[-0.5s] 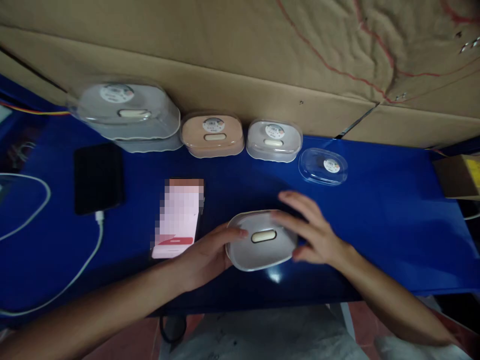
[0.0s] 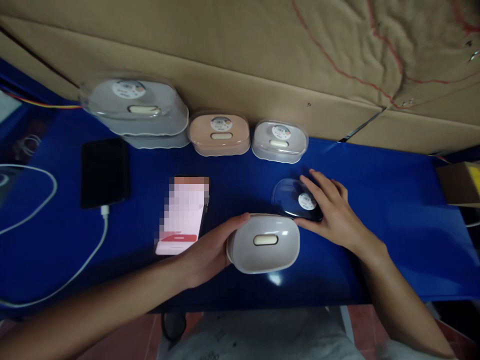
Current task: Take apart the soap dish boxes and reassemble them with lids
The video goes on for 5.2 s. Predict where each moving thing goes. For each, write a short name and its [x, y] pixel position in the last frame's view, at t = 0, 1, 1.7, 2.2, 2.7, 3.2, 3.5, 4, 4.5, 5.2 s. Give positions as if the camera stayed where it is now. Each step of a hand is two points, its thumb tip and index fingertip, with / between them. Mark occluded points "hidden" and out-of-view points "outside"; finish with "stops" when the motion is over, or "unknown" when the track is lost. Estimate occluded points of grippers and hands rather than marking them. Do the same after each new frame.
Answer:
gray soap dish base with cream insert: [264, 243] [260, 240] [300, 199] [324, 172] [331, 167] [287, 160] [285, 158] [314, 176] stops
clear lid with off-center round sticker: [297, 199] [264, 240] [304, 195] [326, 167] [334, 162] [290, 155] [287, 153] [317, 173] stops
peach soap dish shell: [220, 136] [220, 136] [220, 136] [221, 138] [241, 173] [283, 231] [277, 226] [276, 227] [266, 243] [265, 234]
clear lid with round sticker: [220, 129] [220, 129] [220, 129] [221, 130] [241, 166] [284, 227] [278, 222] [278, 223] [287, 206] [282, 188]
cream oval soap dish insert: [221, 136] [221, 136] [221, 136] [239, 165] [258, 196] [279, 229] [272, 223] [273, 224] [266, 238] [267, 232]
left hand: [254, 212]/[269, 223] [246, 206]/[266, 216] [243, 204]/[247, 179] [232, 160]/[234, 134] [243, 190]/[252, 176] [266, 246]/[294, 240] [258, 243]/[287, 231] [258, 247]/[276, 206] [248, 271]/[264, 199] [256, 267]/[261, 196]
right hand: [293, 220]/[298, 180] [268, 276]/[266, 220] [298, 224]/[308, 180] [323, 189]/[336, 156] [327, 184]/[343, 152] [286, 180]/[295, 144] [286, 177]/[293, 141] [290, 262]/[283, 206] [299, 230]/[290, 197] [278, 280]/[269, 231]

